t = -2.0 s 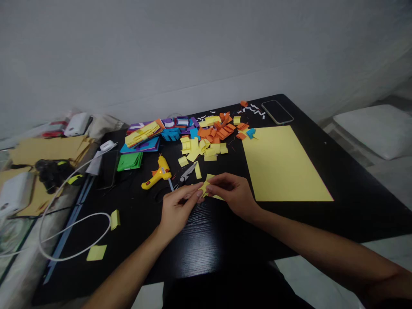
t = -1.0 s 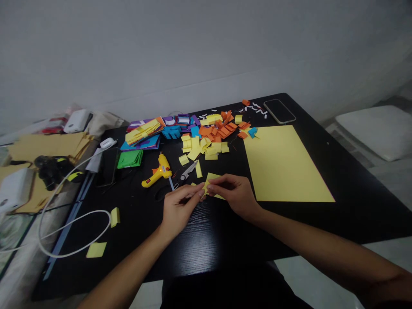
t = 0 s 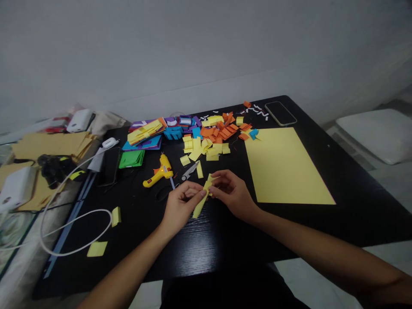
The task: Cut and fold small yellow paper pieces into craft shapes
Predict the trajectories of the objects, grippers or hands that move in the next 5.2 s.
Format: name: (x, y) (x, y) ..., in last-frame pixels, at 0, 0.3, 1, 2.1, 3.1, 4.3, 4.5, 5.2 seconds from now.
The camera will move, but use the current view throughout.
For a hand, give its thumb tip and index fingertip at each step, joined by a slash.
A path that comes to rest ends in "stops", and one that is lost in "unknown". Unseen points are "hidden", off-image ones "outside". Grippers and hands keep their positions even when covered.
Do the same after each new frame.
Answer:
small yellow paper strip: (202, 201) (214, 202) (212, 203) (200, 187) (195, 206) stops
left hand: (208, 191)/(205, 190) (212, 196)/(205, 201) (204, 195)/(202, 184) (192, 186)/(191, 185) (204, 191)/(203, 196) (207, 194)/(205, 199) (205, 193)/(203, 198) (206, 192)/(203, 195)
right hand: (208, 188)/(212, 177) (208, 189)/(211, 181) (205, 192)/(205, 197) (206, 187)/(209, 189) (206, 196)/(205, 190) (205, 198)/(205, 195) (204, 198)/(205, 192) (205, 194)/(207, 197)

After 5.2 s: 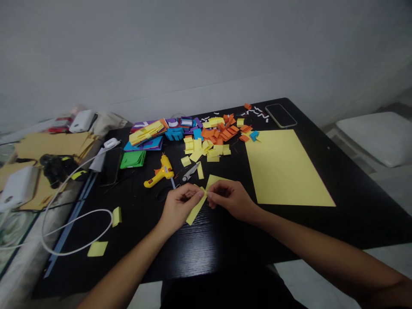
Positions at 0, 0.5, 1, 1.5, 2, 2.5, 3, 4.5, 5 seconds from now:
small yellow paper strip: (196, 209) (202, 198) (203, 192) (200, 196) (200, 198) (201, 190) (202, 181) (200, 183) (202, 194)
left hand: (206, 192)/(203, 196) (205, 193)/(204, 196) (199, 191)/(199, 193) (201, 195)/(201, 197) (203, 198)/(204, 201) (196, 189)/(194, 192) (188, 182)/(186, 186) (189, 182)/(187, 186) (199, 191)/(199, 194)
right hand: (206, 195)/(208, 197) (207, 192)/(209, 191) (210, 185)/(211, 187) (207, 194)/(208, 194) (207, 198)/(208, 200) (213, 178)/(214, 182) (213, 177)/(215, 180) (212, 178)/(215, 180) (205, 194)/(207, 195)

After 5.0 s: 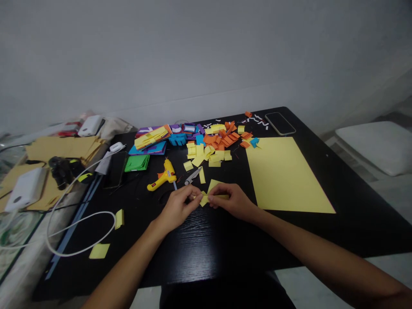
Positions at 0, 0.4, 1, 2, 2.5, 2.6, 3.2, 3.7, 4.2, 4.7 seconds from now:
small yellow paper strip: (204, 198) (206, 197) (211, 188) (210, 195) (210, 195) (211, 192) (206, 192) (208, 198) (208, 203) (207, 201)
left hand: (201, 195)/(201, 198) (198, 193)/(197, 197) (199, 190)/(198, 195) (208, 198)/(205, 189) (208, 201)/(208, 196) (206, 200)/(206, 201) (204, 205)/(207, 192) (206, 200)/(205, 201) (205, 197)/(205, 201) (204, 196)/(203, 198)
right hand: (207, 198)/(208, 200) (210, 195)/(213, 196) (211, 196)/(209, 185) (209, 189)/(214, 196) (211, 191)/(212, 196) (210, 195)/(211, 200) (206, 200)/(211, 207) (207, 199)/(214, 207) (204, 219)/(214, 211) (203, 214)/(216, 212)

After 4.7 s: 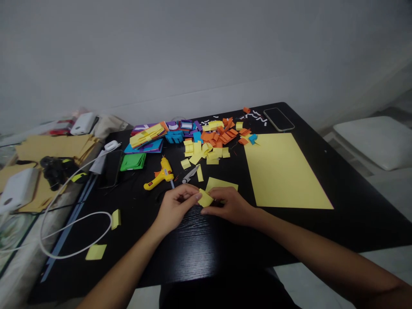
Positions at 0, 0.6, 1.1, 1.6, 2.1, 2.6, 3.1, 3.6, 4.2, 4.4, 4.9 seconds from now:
right hand: (200, 213)/(214, 210) (203, 208)/(203, 194) (210, 200)/(203, 184) (207, 200)/(204, 182) (206, 196)/(208, 191) (207, 195)/(207, 190) (206, 196)/(206, 193) (207, 198)/(208, 195) stops

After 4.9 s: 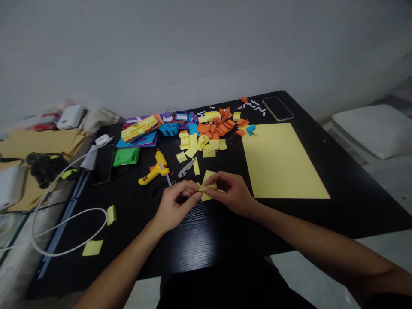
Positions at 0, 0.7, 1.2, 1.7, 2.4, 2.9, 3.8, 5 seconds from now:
small yellow paper strip: (207, 191) (201, 190) (200, 190) (201, 190) (201, 188) (202, 187) (200, 183) (200, 184)
left hand: (202, 192)/(201, 193) (194, 193)/(197, 194) (193, 193)/(197, 193) (193, 190)/(194, 193) (195, 186)/(194, 191) (200, 188)/(195, 201) (198, 185)/(196, 197) (199, 186)/(196, 198)
right hand: (203, 192)/(206, 187) (205, 189)/(208, 187) (203, 189)/(207, 185) (205, 185)/(210, 178) (201, 187)/(205, 189) (203, 185)/(206, 188) (207, 186)/(204, 184) (206, 181)/(211, 190)

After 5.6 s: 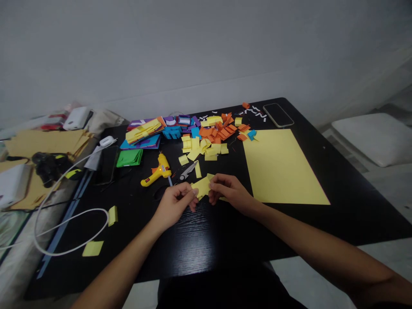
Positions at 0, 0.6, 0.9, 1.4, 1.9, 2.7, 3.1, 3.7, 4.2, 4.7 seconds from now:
small yellow paper strip: (202, 187) (202, 204) (201, 204) (198, 202) (200, 204) (204, 201) (204, 201) (201, 191) stops
left hand: (201, 189)/(197, 200) (202, 195)/(200, 201) (201, 194)/(199, 200) (201, 192)/(199, 198) (203, 192)/(201, 198) (202, 192)/(201, 198) (203, 193)/(202, 198) (196, 187)/(194, 189) (195, 186)/(194, 188) (197, 188)/(197, 193)
right hand: (207, 185)/(211, 191) (204, 197)/(205, 201) (206, 197)/(206, 201) (206, 197)/(205, 197) (207, 196)/(203, 195) (207, 191)/(204, 194) (206, 190)/(206, 196) (205, 190)/(206, 190) stops

